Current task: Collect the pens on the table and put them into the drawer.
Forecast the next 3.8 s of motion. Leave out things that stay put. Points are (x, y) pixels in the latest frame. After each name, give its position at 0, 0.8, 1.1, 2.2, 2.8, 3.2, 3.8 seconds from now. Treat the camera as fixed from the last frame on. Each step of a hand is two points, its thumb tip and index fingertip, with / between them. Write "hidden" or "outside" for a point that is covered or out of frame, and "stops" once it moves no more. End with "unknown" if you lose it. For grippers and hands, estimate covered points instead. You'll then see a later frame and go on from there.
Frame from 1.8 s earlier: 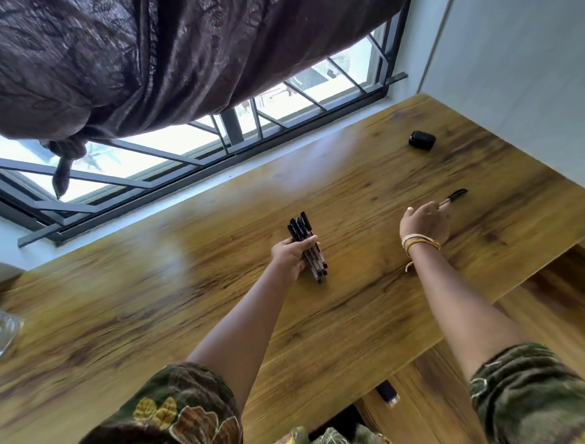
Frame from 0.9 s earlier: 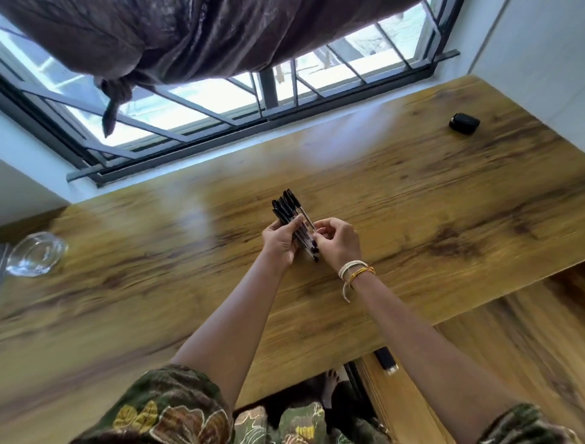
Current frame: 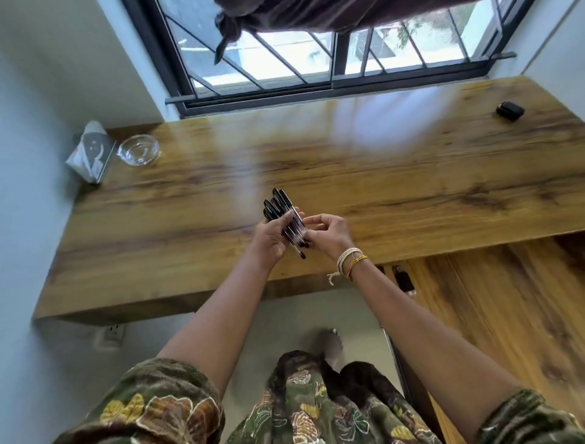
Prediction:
bunch of black pens: (286, 221) (357, 257) (408, 282) (429, 330) (416, 331) stops
left hand: (294, 218)/(298, 216) (382, 264)/(383, 259) (446, 297)/(445, 287) (473, 348)/(433, 329) (418, 345)/(396, 308) (412, 344)/(384, 310) (414, 343)/(387, 312)
right hand: (300, 237)/(303, 228) (390, 313)/(374, 304) (466, 336)/(434, 330) (476, 377)/(469, 382) (439, 363)/(439, 368) (437, 368)/(430, 369) (449, 357)/(448, 358)

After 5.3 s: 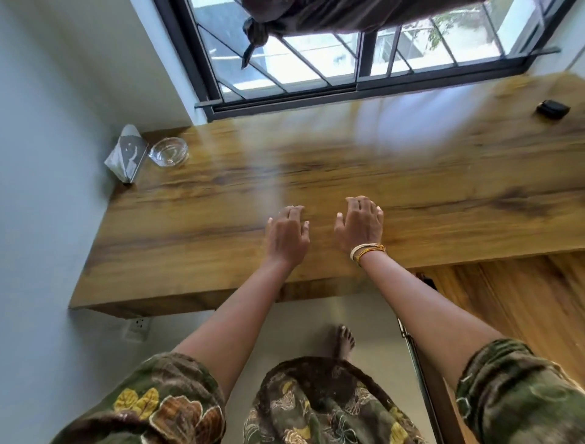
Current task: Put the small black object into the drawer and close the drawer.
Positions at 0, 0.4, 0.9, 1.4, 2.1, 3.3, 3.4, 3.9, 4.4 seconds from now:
small black case: (552, 110) (552, 110) (552, 110) (552, 110) (460, 120) (493, 300) (516, 337) (509, 443) outside
left hand: (305, 223)/(299, 207) (348, 158)/(342, 144) (421, 133)/(417, 119) (423, 130)/(422, 117) (413, 142)/(407, 125) (416, 324)/(397, 284) (440, 350)/(412, 307) (473, 417)/(427, 367) (474, 421)/(430, 371)
right hand: (341, 214)/(350, 201) (384, 153)/(396, 141) (463, 116)/(480, 108) (508, 108)/(529, 112) (439, 130)/(457, 122) (481, 301)/(490, 289) (499, 330)/(508, 319) (498, 435)/(504, 423) (492, 439)/(496, 431)

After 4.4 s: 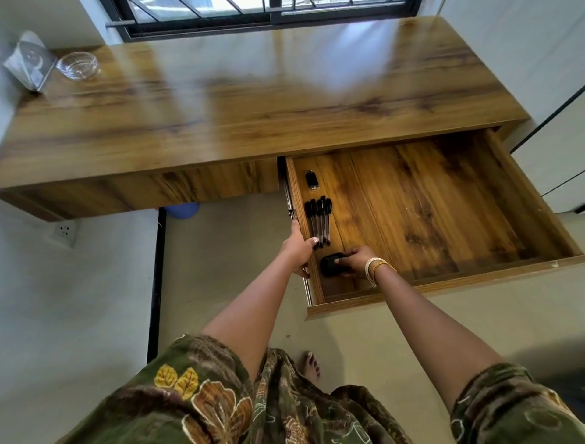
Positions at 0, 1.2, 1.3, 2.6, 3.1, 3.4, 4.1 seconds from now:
small black case: (334, 265) (342, 276) (342, 276) (342, 276) (342, 276) hidden hidden
wooden drawer: (419, 215) (419, 215) (419, 215) (417, 192) (400, 164) (397, 158) (402, 154)
left hand: (314, 240)/(292, 217) (336, 293)/(313, 276) (344, 301)/(330, 292) (380, 252)/(370, 252) (360, 185)/(353, 189) (357, 162)/(349, 167) (355, 135)/(346, 144)
right hand: (336, 264)/(340, 260) (376, 289)/(375, 287) (386, 302)/(378, 289) (421, 239)/(413, 241) (394, 175)/(388, 181) (383, 159)/(381, 161) (374, 129)/(378, 136)

